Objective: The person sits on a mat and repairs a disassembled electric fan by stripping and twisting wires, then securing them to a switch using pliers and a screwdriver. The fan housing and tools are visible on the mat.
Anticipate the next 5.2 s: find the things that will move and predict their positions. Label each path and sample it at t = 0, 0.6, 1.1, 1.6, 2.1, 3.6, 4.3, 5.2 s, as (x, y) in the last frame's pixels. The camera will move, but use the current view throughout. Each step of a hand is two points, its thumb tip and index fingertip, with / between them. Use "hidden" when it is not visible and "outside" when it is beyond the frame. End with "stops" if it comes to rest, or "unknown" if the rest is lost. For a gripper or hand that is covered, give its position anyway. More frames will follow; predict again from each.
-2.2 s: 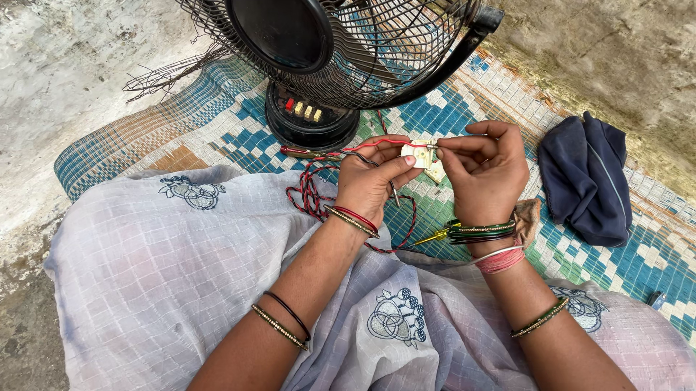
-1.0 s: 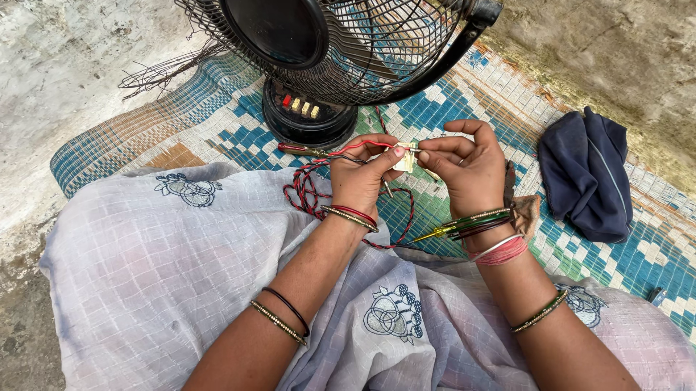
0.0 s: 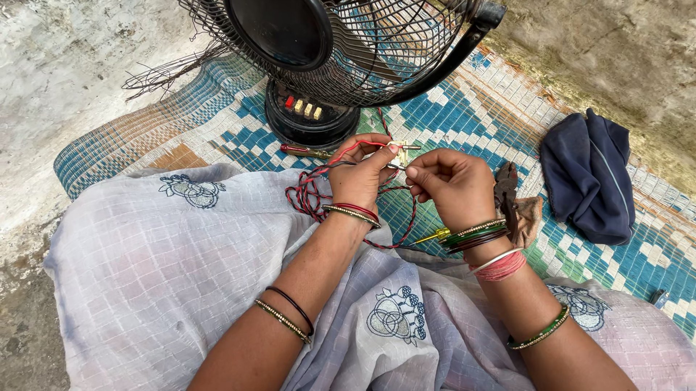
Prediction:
right hand: (412, 172)/(412, 171) (419, 161)/(417, 164) (420, 158)/(423, 134) (415, 160)/(420, 143) (417, 158)/(419, 141) (406, 156)/(414, 143) (412, 150)/(414, 138) (415, 145)/(416, 141)

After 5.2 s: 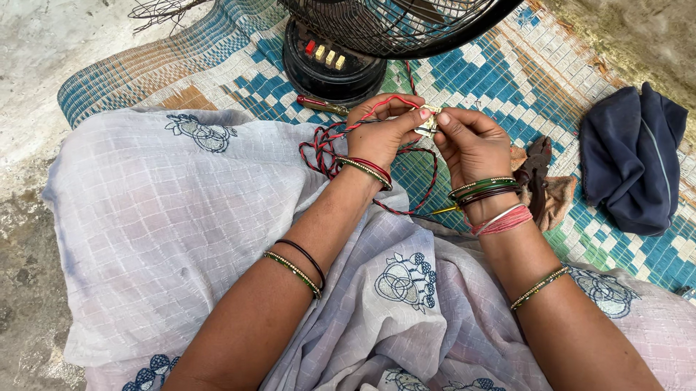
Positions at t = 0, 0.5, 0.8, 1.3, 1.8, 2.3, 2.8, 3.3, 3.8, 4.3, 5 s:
left hand: (425, 112)/(419, 101) (424, 113)/(418, 101) (424, 112)/(419, 103) (407, 120)/(406, 106) (400, 111)/(400, 107) (404, 114)/(407, 123) (399, 114)/(399, 114) (403, 111)/(414, 97) (406, 110)/(413, 104) (404, 102)/(406, 103) (410, 102)/(410, 105)

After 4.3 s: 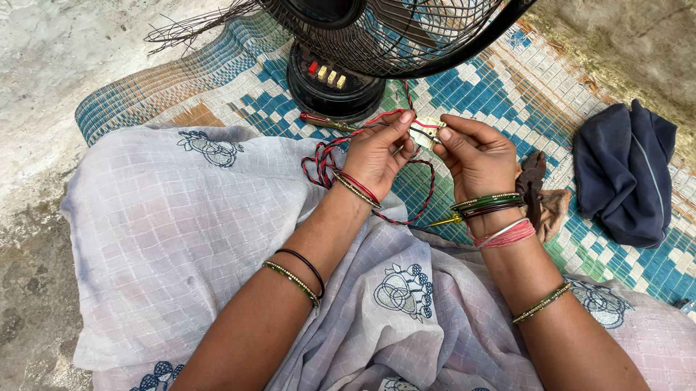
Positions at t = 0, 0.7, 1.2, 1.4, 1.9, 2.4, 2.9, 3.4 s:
left hand: (404, 116)/(407, 116) (410, 116)/(410, 118) (408, 111)/(414, 105) (406, 116)/(413, 105) (410, 119)/(417, 115) (406, 120)/(399, 120) (405, 121)/(409, 125) (404, 121)/(400, 118)

